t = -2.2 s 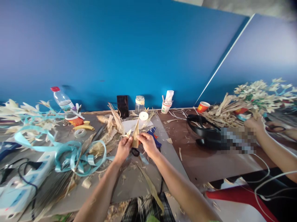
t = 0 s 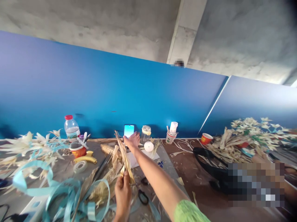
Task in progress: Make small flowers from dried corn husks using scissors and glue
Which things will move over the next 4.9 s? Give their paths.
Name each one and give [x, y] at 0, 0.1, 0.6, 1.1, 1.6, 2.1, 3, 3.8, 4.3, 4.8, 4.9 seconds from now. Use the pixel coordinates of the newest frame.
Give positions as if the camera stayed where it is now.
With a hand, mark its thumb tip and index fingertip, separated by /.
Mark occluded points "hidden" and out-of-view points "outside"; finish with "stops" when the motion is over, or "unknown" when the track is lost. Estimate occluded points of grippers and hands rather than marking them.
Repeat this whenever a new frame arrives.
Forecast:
right hand: [124, 136]/[135, 132] [126, 140]/[132, 133] [127, 139]/[129, 134] [128, 146]/[130, 145] [129, 144]/[129, 141] [128, 147]/[130, 144] [127, 150]/[129, 149] [126, 147]/[127, 145] [126, 146]/[127, 144] [130, 149]/[132, 148] [131, 149]/[133, 148]

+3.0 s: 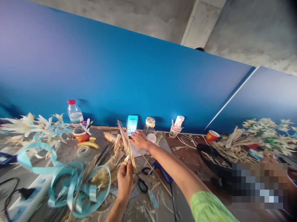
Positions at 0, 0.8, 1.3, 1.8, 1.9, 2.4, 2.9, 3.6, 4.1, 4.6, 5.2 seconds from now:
dried corn husk piece: [133, 162] [132, 161] [133, 160] [133, 161] [133, 160] [133, 161] [133, 160] [135, 159] [146, 167] [148, 164] [148, 172]
left hand: [131, 161]/[129, 171] [131, 160]/[129, 170] [131, 160]/[129, 171] [131, 161]/[129, 171] [131, 161]/[129, 171] [130, 161]/[129, 171] [131, 161]/[129, 171] [134, 162]/[133, 171] [144, 167]/[141, 174] [151, 174]/[144, 174] [146, 170]/[143, 171]
right hand: [129, 140]/[131, 139] [128, 136]/[129, 135] [129, 135]/[130, 134] [132, 139]/[134, 138] [133, 139]/[135, 139] [132, 139]/[134, 138] [132, 138]/[135, 138] [143, 152]/[140, 150] [145, 164]/[147, 168] [147, 166]/[148, 171] [150, 166]/[151, 168]

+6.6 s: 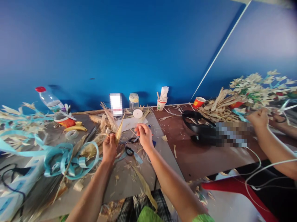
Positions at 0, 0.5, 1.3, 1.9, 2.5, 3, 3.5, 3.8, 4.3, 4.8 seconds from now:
black-handled scissors: [131, 145] [131, 145] [131, 145] [131, 145] [131, 145] [131, 145] [131, 147] [137, 141] [139, 134] [134, 143]
blue glue gun: [153, 141] [153, 141] [153, 141] [145, 132] [155, 130] [155, 132] stops
right hand: [140, 126]/[137, 126] [128, 142]/[128, 143] [135, 135]/[137, 131] [149, 139]/[148, 130] [159, 134]/[160, 123] [125, 144]/[127, 138] [131, 148]/[131, 141] [138, 142]/[136, 139] [138, 135]/[133, 131] [129, 147]/[128, 142]

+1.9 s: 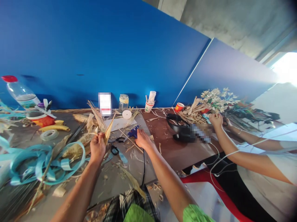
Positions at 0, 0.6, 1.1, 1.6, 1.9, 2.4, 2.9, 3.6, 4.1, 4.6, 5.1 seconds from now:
dried corn husk piece: [109, 131] [109, 132] [110, 131] [109, 132] [109, 132] [110, 132] [110, 132] [113, 135] [113, 136] [110, 135] [98, 132]
black-handled scissors: [118, 144] [118, 144] [118, 144] [120, 147] [126, 141] [129, 134] [124, 143] [124, 142] [125, 142] [126, 141] [131, 129]
blue glue gun: [134, 132] [144, 130] [145, 132] stops
left hand: [102, 133]/[104, 138] [102, 133]/[103, 140] [102, 134]/[104, 140] [102, 134]/[102, 141] [101, 133]/[102, 141] [103, 133]/[103, 141] [103, 133]/[102, 141] [107, 135]/[105, 142] [107, 135]/[105, 142] [105, 133]/[104, 140] [94, 133]/[96, 139]
right hand: [137, 139]/[137, 130] [146, 134]/[148, 124] [114, 144]/[116, 138] [120, 148]/[120, 142] [127, 142]/[125, 139] [129, 134]/[123, 130] [119, 146]/[118, 141] [120, 146]/[119, 143] [121, 147]/[121, 145] [121, 145]/[119, 141] [127, 130]/[125, 129]

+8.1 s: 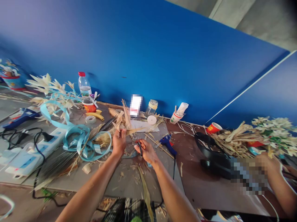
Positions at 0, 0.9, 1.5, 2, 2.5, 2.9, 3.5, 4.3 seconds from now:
dried corn husk piece: [134, 131] [136, 133] [134, 132] [135, 134] [134, 134] [140, 138] [143, 141] [139, 140]
black-handled scissors: [139, 145] [140, 145] [139, 145] [141, 144] [148, 138] [150, 136] [152, 136] [147, 138]
left hand: [126, 129]/[125, 133] [128, 131]/[128, 134] [127, 130]/[127, 134] [130, 132]/[129, 135] [130, 131]/[130, 135] [139, 135]/[137, 139] [142, 139]/[139, 140] [137, 134]/[135, 137]
right hand: [135, 146]/[135, 144] [136, 145]/[135, 145] [135, 145]/[136, 147] [136, 143]/[137, 146] [143, 137]/[144, 136] [144, 137]/[146, 133] [147, 137]/[149, 133] [142, 139]/[144, 135]

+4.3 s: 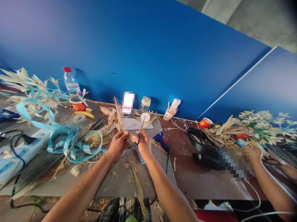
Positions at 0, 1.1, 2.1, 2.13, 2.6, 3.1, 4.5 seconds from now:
dried corn husk piece: [132, 138] [133, 136] [124, 132] [124, 132] [119, 129] [123, 131] [123, 132]
black-handled scissors: [140, 135] [143, 135] [140, 137] [139, 137] [133, 148] [130, 148] [131, 147]
left hand: [129, 132]/[127, 136] [134, 137]/[130, 135] [123, 128]/[121, 131] [122, 128]/[120, 131] [117, 125]/[113, 129] [121, 127]/[118, 129] [120, 127]/[119, 130]
right hand: [134, 136]/[136, 133] [139, 134]/[141, 132] [136, 138]/[135, 136] [135, 138]/[134, 137] [127, 150]/[130, 149] [125, 151]/[129, 150] [124, 150]/[129, 151]

